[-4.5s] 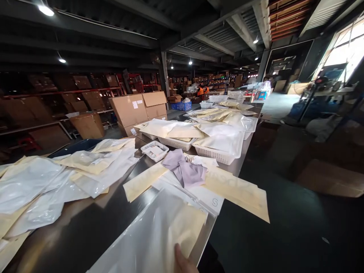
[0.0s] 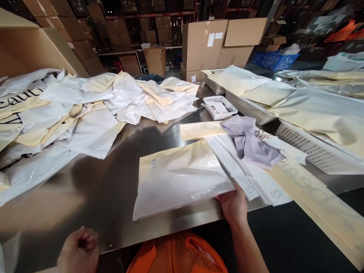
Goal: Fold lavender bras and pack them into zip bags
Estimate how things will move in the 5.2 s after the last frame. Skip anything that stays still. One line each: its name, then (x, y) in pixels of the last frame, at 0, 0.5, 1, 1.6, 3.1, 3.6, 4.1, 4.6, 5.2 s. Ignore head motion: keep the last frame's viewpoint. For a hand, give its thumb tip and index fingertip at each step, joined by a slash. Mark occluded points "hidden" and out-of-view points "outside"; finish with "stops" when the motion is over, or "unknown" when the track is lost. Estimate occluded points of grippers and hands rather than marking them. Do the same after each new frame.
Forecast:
white and cream zip bag: (179, 178) (191, 183) (188, 182) (182, 184) (149, 173) (112, 179) (87, 190) stops
lavender bra: hidden (190, 196) (190, 195) hidden (292, 168) (181, 171) (175, 172) (176, 148) (160, 171)
left hand: (93, 222)/(82, 241) (160, 188)/(162, 194) (160, 195)/(159, 199) (165, 216)/(172, 196) (123, 190)/(129, 179) (80, 221)/(89, 207) (157, 188)/(159, 186) (96, 164)/(93, 169) (130, 133)/(127, 132)
right hand: (234, 178)/(227, 185) (210, 186)/(212, 178) (221, 188)/(227, 176) (186, 239)/(176, 237) (343, 190)/outside (179, 195)/(178, 183) (171, 172)/(171, 171) (278, 137)/(262, 139) (178, 155)/(180, 137)

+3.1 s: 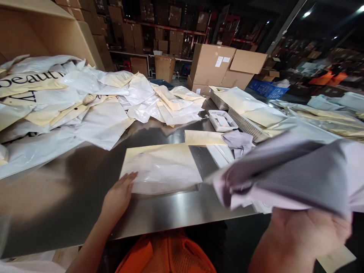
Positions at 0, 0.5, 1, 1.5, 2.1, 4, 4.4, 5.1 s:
white and cream zip bag: (161, 168) (120, 170) (107, 173) stops
lavender bra: (290, 174) (189, 171) (182, 172) (194, 148) (180, 165) (178, 190) (176, 194) (178, 195)
left hand: (131, 182)/(136, 173) (80, 208)/(89, 195) (165, 184)/(164, 184) (118, 151)/(112, 156) (160, 128)/(156, 127) (112, 201)/(112, 191) unknown
right hand: (325, 192)/(349, 176) (186, 192)/(186, 181) (178, 171)/(177, 171) (278, 151)/(265, 152) (196, 154)/(198, 139) (246, 188)/(253, 189) (223, 198)/(222, 201) (228, 194)/(228, 191)

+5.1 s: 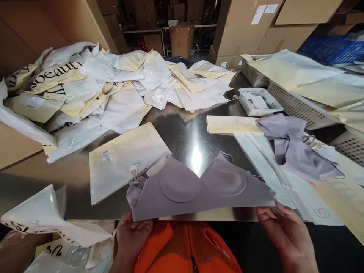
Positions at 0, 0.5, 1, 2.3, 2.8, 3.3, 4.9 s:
white and cream zip bag: (126, 159) (126, 159) (126, 159) hidden (139, 140) (189, 161) (204, 166)
lavender bra: (200, 190) (209, 200) (233, 193) (214, 193) hidden hidden (210, 172)
left hand: (135, 211)/(128, 218) (132, 217)/(123, 199) (206, 199)/(206, 184) unknown
right hand: (265, 196)/(265, 191) (290, 200)/(291, 189) unknown

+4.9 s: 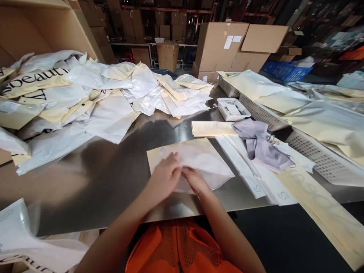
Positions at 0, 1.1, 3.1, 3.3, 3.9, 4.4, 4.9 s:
white and cream zip bag: (113, 119) (113, 119) (113, 119) (113, 119) (112, 119) (120, 141) (148, 166)
left hand: (179, 167)/(181, 174) (159, 183)/(154, 195) unknown
right hand: (179, 167)/(176, 163) (215, 181)/(214, 189) (201, 173)/(201, 164) (201, 172)/(201, 164) (201, 172)/(201, 164) (198, 174)/(198, 167) (189, 187)/(185, 186)

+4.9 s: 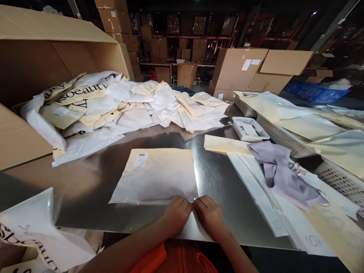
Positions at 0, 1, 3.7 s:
white and cream zip bag: (158, 177) (181, 180) (163, 191)
left hand: (188, 208)/(189, 209) (158, 204)/(162, 209) (177, 252)/(187, 228)
right hand: (197, 206)/(192, 205) (230, 199)/(224, 195) unknown

